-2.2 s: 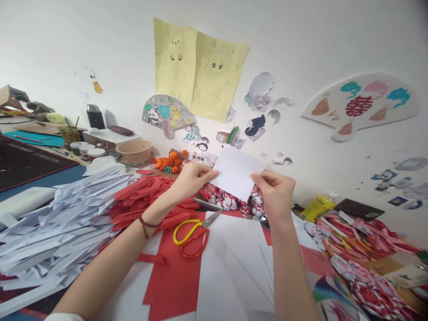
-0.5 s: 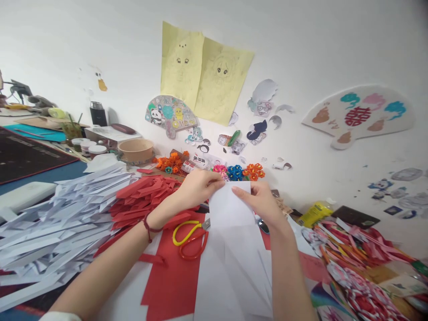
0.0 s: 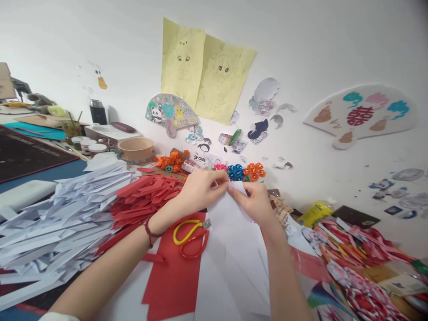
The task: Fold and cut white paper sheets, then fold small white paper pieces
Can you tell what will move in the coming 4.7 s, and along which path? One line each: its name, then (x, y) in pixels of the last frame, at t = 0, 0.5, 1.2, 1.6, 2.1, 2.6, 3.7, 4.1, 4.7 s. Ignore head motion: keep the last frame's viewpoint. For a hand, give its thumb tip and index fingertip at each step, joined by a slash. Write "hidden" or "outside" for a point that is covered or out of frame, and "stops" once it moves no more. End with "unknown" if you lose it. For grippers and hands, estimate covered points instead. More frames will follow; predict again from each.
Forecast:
folded white paper sheet: (230, 205) (236, 202) (230, 203) (226, 219) (227, 227) (220, 216) (218, 215) (217, 213) (222, 191)
left hand: (225, 184)/(226, 188) (219, 180)/(220, 186) (226, 179)/(223, 185) (228, 188)/(224, 193) (230, 194)/(225, 201) (224, 182)/(219, 190) (223, 184)/(219, 191) (222, 180)/(218, 188) (217, 167)/(215, 172)
right hand: (228, 187)/(244, 200) (242, 184)/(257, 199) (241, 184)/(240, 180) (232, 192)/(229, 191) (232, 196)/(231, 200) (237, 196)/(238, 200) (229, 193)/(231, 200) (234, 193)/(235, 200) (241, 181)/(236, 182)

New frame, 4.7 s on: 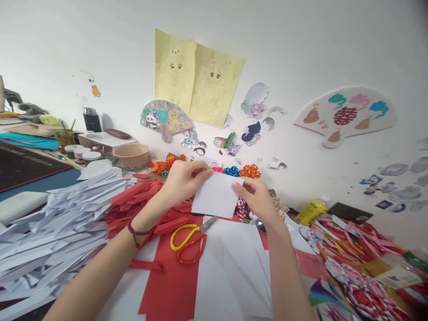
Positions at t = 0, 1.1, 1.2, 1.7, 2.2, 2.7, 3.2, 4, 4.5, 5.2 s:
folded white paper sheet: (217, 194) (229, 213) (230, 210) (262, 205) (251, 223) (232, 209) (231, 206) (232, 213) (233, 209) (251, 190)
left hand: (210, 171)/(209, 176) (220, 193)/(217, 198) (219, 194)/(217, 198) (217, 183)/(219, 187) (242, 206)/(238, 205) (230, 191)/(228, 194) (229, 188)/(228, 196) (223, 194)/(213, 200) (223, 193)/(217, 203) (223, 179)/(220, 187)
right hand: (235, 184)/(231, 185) (227, 184)/(224, 191) (230, 183)/(227, 190) (265, 173)/(265, 187) (219, 190)/(216, 184) (235, 190)/(233, 190) (231, 186)/(231, 174) (234, 188)/(228, 195) (243, 187)/(232, 192) (267, 175)/(266, 179)

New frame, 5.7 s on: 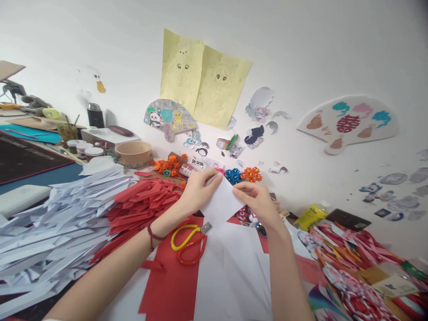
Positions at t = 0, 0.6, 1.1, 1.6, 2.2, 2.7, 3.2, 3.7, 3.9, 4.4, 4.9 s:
folded white paper sheet: (221, 202) (225, 217) (225, 219) (223, 210) (215, 201) (216, 191) (239, 174) (226, 182) (228, 184) (238, 179) (228, 193)
left hand: (221, 176)/(215, 187) (229, 184)/(222, 193) (230, 188)/(228, 195) (227, 183)/(227, 189) (219, 174)/(219, 179) (211, 164)/(210, 171) (227, 176)/(224, 182) (229, 178)/(225, 179) (232, 182)/(229, 182) (209, 178)/(207, 171) (225, 185)/(220, 180)
right hand: (233, 192)/(232, 192) (233, 191)/(240, 200) (235, 194)/(239, 202) (238, 196)/(236, 201) (236, 198)/(239, 204) (240, 184)/(235, 182) (257, 177)/(256, 187) (223, 197)/(230, 167) (235, 183)/(231, 170) (261, 176)/(256, 175) (253, 180)/(247, 182)

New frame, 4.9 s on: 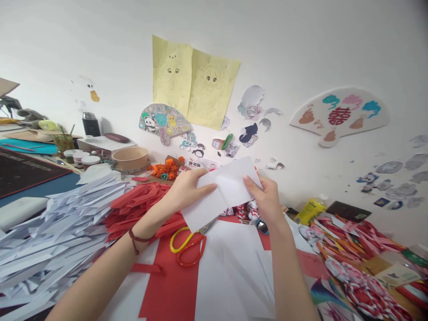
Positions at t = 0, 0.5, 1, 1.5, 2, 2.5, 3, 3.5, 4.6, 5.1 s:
folded white paper sheet: (222, 192) (222, 199) (221, 189) (223, 197) (228, 205) (228, 203) (234, 208) (234, 206) (236, 209) (256, 201)
left hand: (218, 184)/(214, 180) (225, 193)/(223, 196) (223, 180)/(220, 181) (219, 177)/(218, 182) (221, 183)/(219, 188) (219, 188)/(216, 193) (220, 192)/(218, 198) (218, 190)/(218, 194) (221, 196)/(224, 200) (224, 185)/(226, 188)
right hand: (245, 177)/(241, 180) (238, 178)/(245, 160) (228, 186)/(225, 177) (235, 181)/(232, 184) (235, 184)/(236, 185) (234, 184)/(232, 186) (239, 185)/(238, 186) (239, 183)/(242, 189) (242, 186)/(239, 195) (272, 179)/(275, 188)

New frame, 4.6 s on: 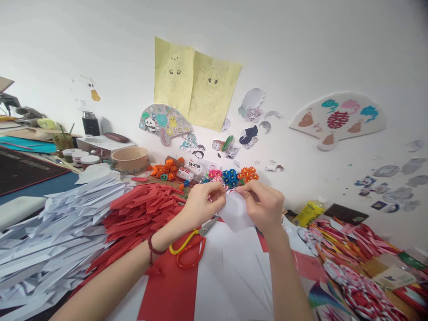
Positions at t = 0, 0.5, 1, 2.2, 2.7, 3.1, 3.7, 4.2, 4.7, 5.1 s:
folded white paper sheet: (237, 210) (257, 203) (233, 205) (223, 221) (221, 224) (224, 224) (223, 217) (218, 204) (206, 187) (216, 199)
left hand: (222, 197)/(225, 201) (225, 187)/(227, 190) (226, 186)/(223, 195) (230, 193)/(215, 203) (230, 194)/(216, 203) (232, 195)/(220, 203) (229, 193)/(219, 200) (225, 187)/(216, 192) (198, 158)/(193, 172) (213, 167)/(206, 182)
right hand: (243, 188)/(240, 196) (273, 182)/(275, 191) (247, 181)/(249, 188) (229, 195)/(227, 201) (229, 195)/(228, 204) (231, 198)/(231, 207) (232, 197)/(230, 206) (236, 195)/(236, 202) (239, 186)/(236, 192) (243, 200)/(224, 196)

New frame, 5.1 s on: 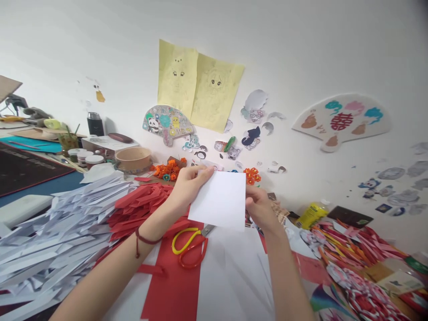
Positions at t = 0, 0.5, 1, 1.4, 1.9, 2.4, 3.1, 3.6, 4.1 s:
folded white paper sheet: (220, 200) (221, 201) (235, 205) (232, 193) (234, 197) (232, 200) (226, 208) (224, 208) (233, 213)
left hand: (217, 168)/(210, 182) (220, 173)/(214, 186) (222, 180)/(225, 187) (224, 183)/(222, 181) (225, 173)/(234, 152) (233, 183)/(232, 184) (234, 184)/(234, 189) (233, 184)/(233, 189) (237, 180)/(237, 185)
right hand: (247, 201)/(228, 197) (232, 197)/(231, 173) (242, 184)/(241, 187) (240, 186)/(239, 190) (237, 183)/(239, 189) (240, 184)/(238, 187) (238, 187)/(236, 191) (235, 187)/(234, 191) (239, 184)/(237, 186)

